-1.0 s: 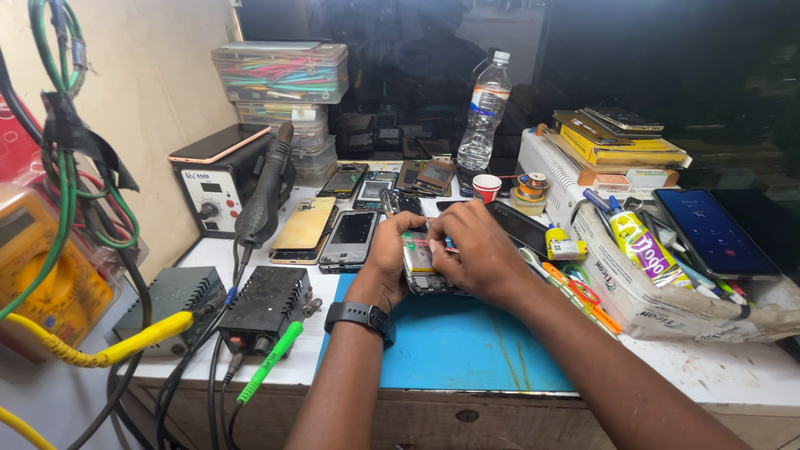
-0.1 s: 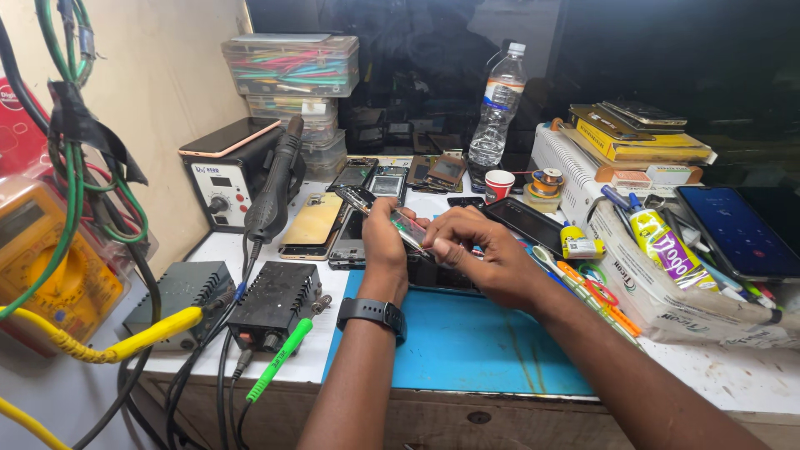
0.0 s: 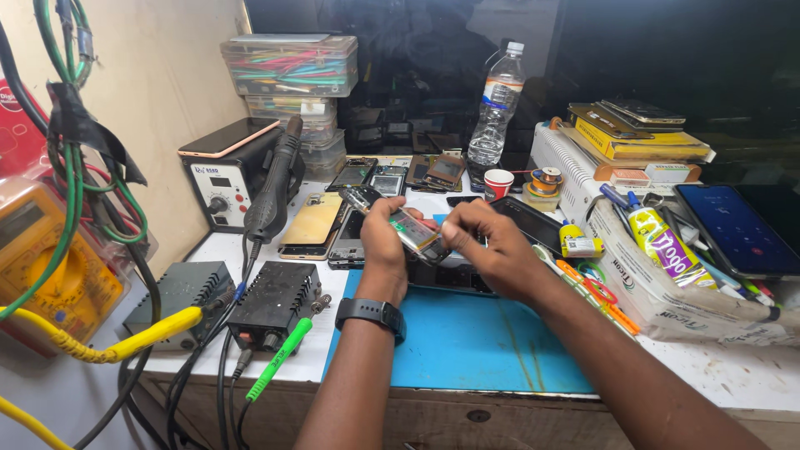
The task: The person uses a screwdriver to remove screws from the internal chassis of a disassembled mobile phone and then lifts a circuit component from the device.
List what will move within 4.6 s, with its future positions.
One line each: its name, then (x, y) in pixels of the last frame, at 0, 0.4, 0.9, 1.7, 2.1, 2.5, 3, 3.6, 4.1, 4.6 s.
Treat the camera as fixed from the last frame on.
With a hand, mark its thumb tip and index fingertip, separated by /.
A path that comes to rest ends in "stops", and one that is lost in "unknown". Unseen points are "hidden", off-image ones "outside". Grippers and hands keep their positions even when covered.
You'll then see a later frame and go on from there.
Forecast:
opened phone chassis with battery: (400, 226) (397, 229) (386, 222) (377, 226) (373, 227) (375, 223) (381, 224) (386, 223) (411, 226) (417, 227)
light blue phone back cover: (448, 278) (448, 278) (448, 278) (448, 278) (446, 282) (501, 191) (518, 173) (507, 186) (472, 231) (469, 240)
left hand: (391, 200)/(411, 205) (373, 212)/(395, 199) (384, 202)/(378, 193) (365, 209)/(376, 198) (358, 205)/(375, 190) (362, 203)/(379, 180) (368, 201)/(387, 180) (377, 200)/(396, 181) (418, 179)/(449, 192) (440, 189)/(451, 199)
right hand: (444, 234)/(444, 243) (462, 225)/(469, 239) (428, 269)/(426, 265) (491, 216)/(492, 204) (432, 304)/(444, 254) (507, 188)/(504, 185) (573, 151)/(501, 151) (530, 169)/(491, 179) (475, 212)/(465, 228) (471, 224)/(478, 215)

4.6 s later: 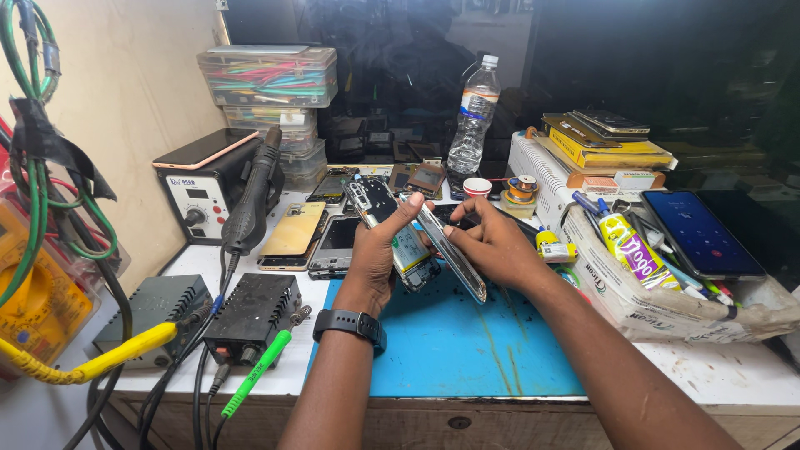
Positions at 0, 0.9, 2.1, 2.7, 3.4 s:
opened phone chassis with battery: (395, 235) (386, 233) (398, 243) (396, 237) (380, 241)
light blue phone back cover: (445, 247) (436, 241) (447, 210) (401, 229) (382, 233)
left hand: (417, 197)/(429, 207) (393, 189)/(420, 198) (347, 203)/(409, 223) (360, 200)/(432, 222) (371, 204)/(392, 223)
right hand: (449, 232)/(457, 222) (449, 223)/(440, 252) (461, 203)/(438, 215) (415, 258)/(406, 224) (409, 280)/(397, 235)

